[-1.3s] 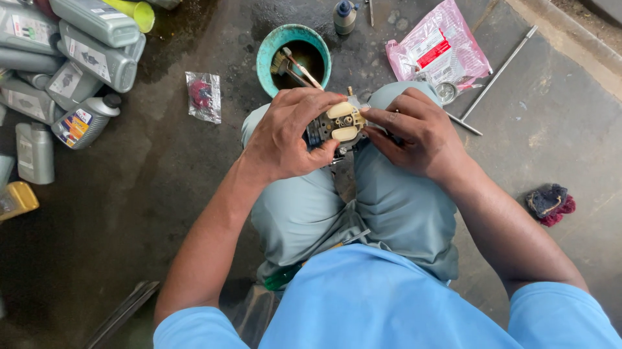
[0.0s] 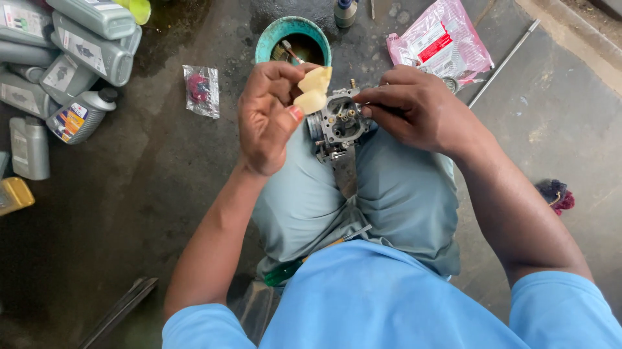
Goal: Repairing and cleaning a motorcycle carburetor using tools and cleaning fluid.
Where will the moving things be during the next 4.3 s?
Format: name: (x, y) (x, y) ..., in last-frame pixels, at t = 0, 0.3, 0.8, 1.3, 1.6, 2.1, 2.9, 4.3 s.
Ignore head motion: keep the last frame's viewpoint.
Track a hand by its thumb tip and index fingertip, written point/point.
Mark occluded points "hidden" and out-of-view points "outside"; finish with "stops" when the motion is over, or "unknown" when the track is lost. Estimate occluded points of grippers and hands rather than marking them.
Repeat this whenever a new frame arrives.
cream plastic carburetor float: (313, 89) (294, 101) (334, 141) (393, 160) (379, 154) (377, 146) (353, 147) (369, 139)
left hand: (298, 110)/(299, 80) (270, 119)/(281, 86) (325, 168)/(318, 142) (392, 187)/(375, 131) (386, 189)/(367, 136) (388, 180)/(367, 125) (345, 159)/(338, 120) (379, 169)/(356, 106)
right hand: (368, 114)/(359, 98) (365, 114)/(359, 103) (444, 85)/(429, 88) (453, 106)/(439, 105) (437, 118)/(432, 96) (401, 140)/(394, 129) (383, 147)/(377, 140) (393, 133)/(393, 121)

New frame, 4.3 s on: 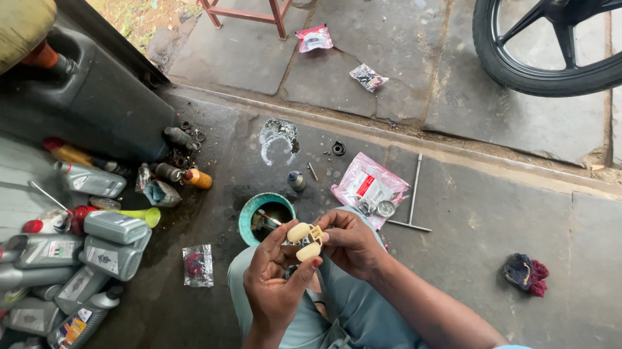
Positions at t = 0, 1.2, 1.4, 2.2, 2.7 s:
left hand: (315, 258)/(289, 222) (308, 249)/(271, 213) (310, 250)/(272, 214) (309, 254)/(272, 218) (311, 253)/(273, 219)
right hand: (324, 234)/(322, 227) (324, 224)/(320, 217) (322, 222)/(317, 218) (323, 228)/(314, 216) (329, 215)/(310, 217)

